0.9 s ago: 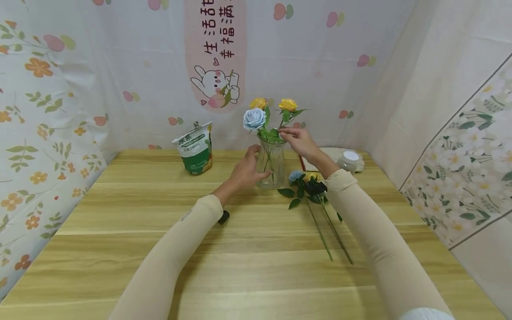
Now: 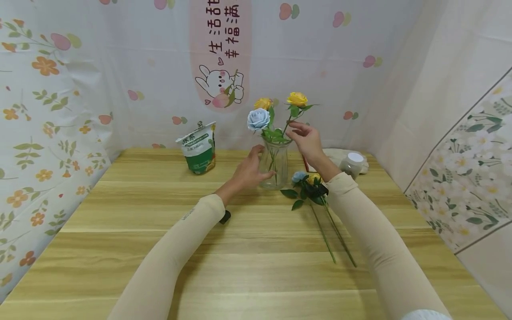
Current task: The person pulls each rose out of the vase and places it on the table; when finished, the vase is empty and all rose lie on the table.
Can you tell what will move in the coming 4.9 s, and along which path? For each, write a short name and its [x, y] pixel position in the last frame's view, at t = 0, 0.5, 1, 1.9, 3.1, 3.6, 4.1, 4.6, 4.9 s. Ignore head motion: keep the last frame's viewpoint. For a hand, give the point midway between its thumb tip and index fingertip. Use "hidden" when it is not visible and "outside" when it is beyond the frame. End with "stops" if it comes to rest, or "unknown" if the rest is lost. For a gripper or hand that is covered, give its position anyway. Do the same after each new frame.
yellow rose: [289, 121] [290, 120] [295, 121] [310, 111] [345, 94] [369, 101] [384, 123] [391, 152] [391, 164]
right hand: [291, 127] [291, 122] [294, 121] [308, 111] [338, 95] [363, 102] [382, 127] [390, 157] [390, 171]

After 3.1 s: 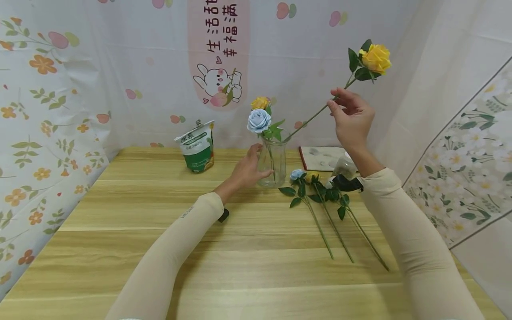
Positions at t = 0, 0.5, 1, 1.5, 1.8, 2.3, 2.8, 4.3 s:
yellow rose: [342, 92] [365, 100] [380, 121] [386, 150] [386, 162] [384, 181] [382, 199] [373, 206]
right hand: [335, 94] [360, 100] [378, 125] [386, 155] [386, 168] [385, 188] [385, 206] [378, 209]

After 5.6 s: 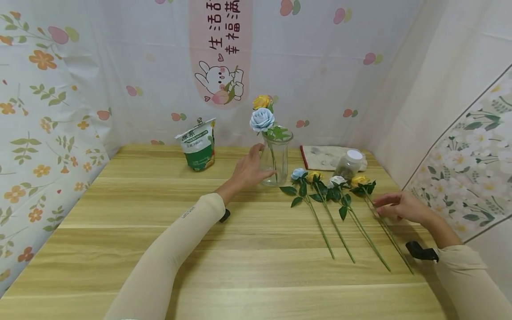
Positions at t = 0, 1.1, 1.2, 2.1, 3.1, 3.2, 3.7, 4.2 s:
light blue rose: [270, 141] [270, 141] [270, 141] [270, 141] [270, 141] [264, 132] stops
left hand: [272, 158] [272, 159] [272, 159] [271, 158] [265, 158] [264, 158] [264, 169] [265, 167]
right hand: [380, 206] [363, 181] [358, 179] [310, 168] [262, 146] [261, 145] [257, 140] [259, 139]

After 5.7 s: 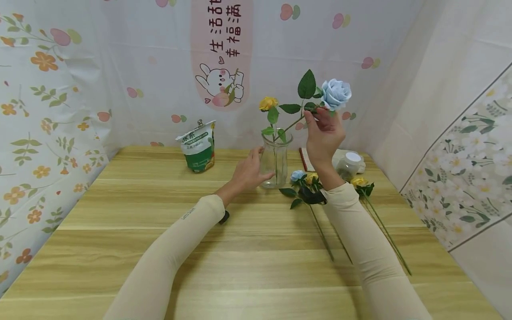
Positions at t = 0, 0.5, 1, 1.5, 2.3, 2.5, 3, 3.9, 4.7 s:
light blue rose: [306, 115] [309, 115] [308, 118] [304, 123] [336, 106] [343, 104] [343, 122] [321, 172] [302, 199]
right hand: [312, 110] [316, 107] [313, 111] [304, 118] [337, 102] [348, 99] [343, 117] [323, 170] [303, 194]

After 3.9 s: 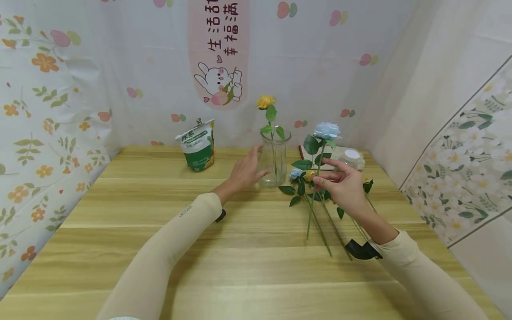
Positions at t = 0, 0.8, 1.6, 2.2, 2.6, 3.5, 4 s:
light blue rose: [318, 170] [300, 197] [292, 209] [289, 217] stops
right hand: [320, 167] [301, 192] [294, 206] [289, 215] [289, 216] [298, 184] [293, 145]

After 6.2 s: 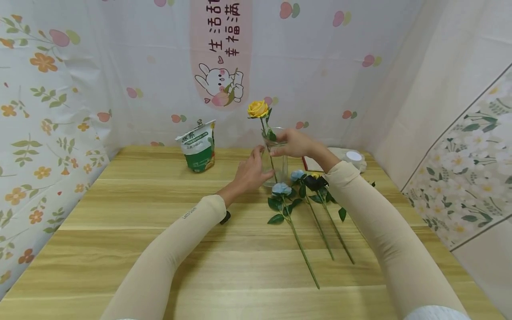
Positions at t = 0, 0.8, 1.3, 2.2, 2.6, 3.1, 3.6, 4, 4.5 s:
yellow rose: [263, 131] [265, 133] [271, 137] [277, 139] [286, 131] [324, 89] [317, 95] [303, 113] [304, 131]
right hand: [276, 152] [274, 150] [274, 143] [281, 142] [287, 130] [315, 96] [320, 95] [306, 118] [304, 131]

